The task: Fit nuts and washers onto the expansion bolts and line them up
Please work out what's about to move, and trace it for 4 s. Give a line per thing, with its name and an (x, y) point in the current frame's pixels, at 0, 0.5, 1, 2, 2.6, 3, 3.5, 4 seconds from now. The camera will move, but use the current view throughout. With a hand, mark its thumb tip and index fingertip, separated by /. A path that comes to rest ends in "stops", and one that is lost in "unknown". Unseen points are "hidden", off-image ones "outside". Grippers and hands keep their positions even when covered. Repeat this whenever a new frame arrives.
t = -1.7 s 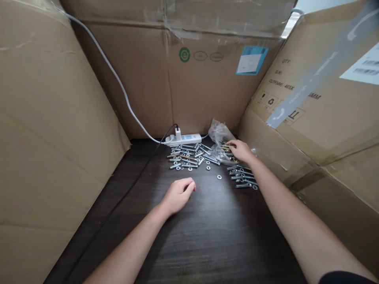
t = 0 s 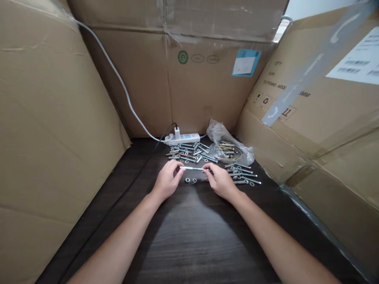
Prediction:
silver expansion bolt: (193, 168) (194, 176) (198, 175) (204, 177) stops
left hand: (184, 169)/(184, 170) (193, 178)/(194, 177) (194, 178)/(194, 180) (193, 185)/(196, 182) (190, 186)/(193, 185) (191, 186)/(193, 184) (191, 179)/(192, 182) (194, 177)/(194, 179)
right hand: (205, 172)/(202, 170) (199, 174)/(193, 173) (203, 174)/(200, 179) (206, 171)/(216, 181) (205, 172)/(215, 180) (205, 172)/(214, 181) stops

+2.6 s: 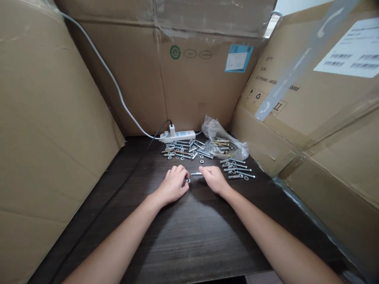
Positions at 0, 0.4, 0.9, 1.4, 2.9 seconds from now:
left hand: (186, 182)/(189, 181) (187, 182)/(189, 180) (187, 176)/(188, 178) (189, 173)/(190, 175) (191, 178)/(195, 176)
right hand: (200, 168)/(210, 176) (200, 167)/(210, 176) (200, 168)/(210, 176) (199, 167)/(208, 178) (193, 176)/(194, 179)

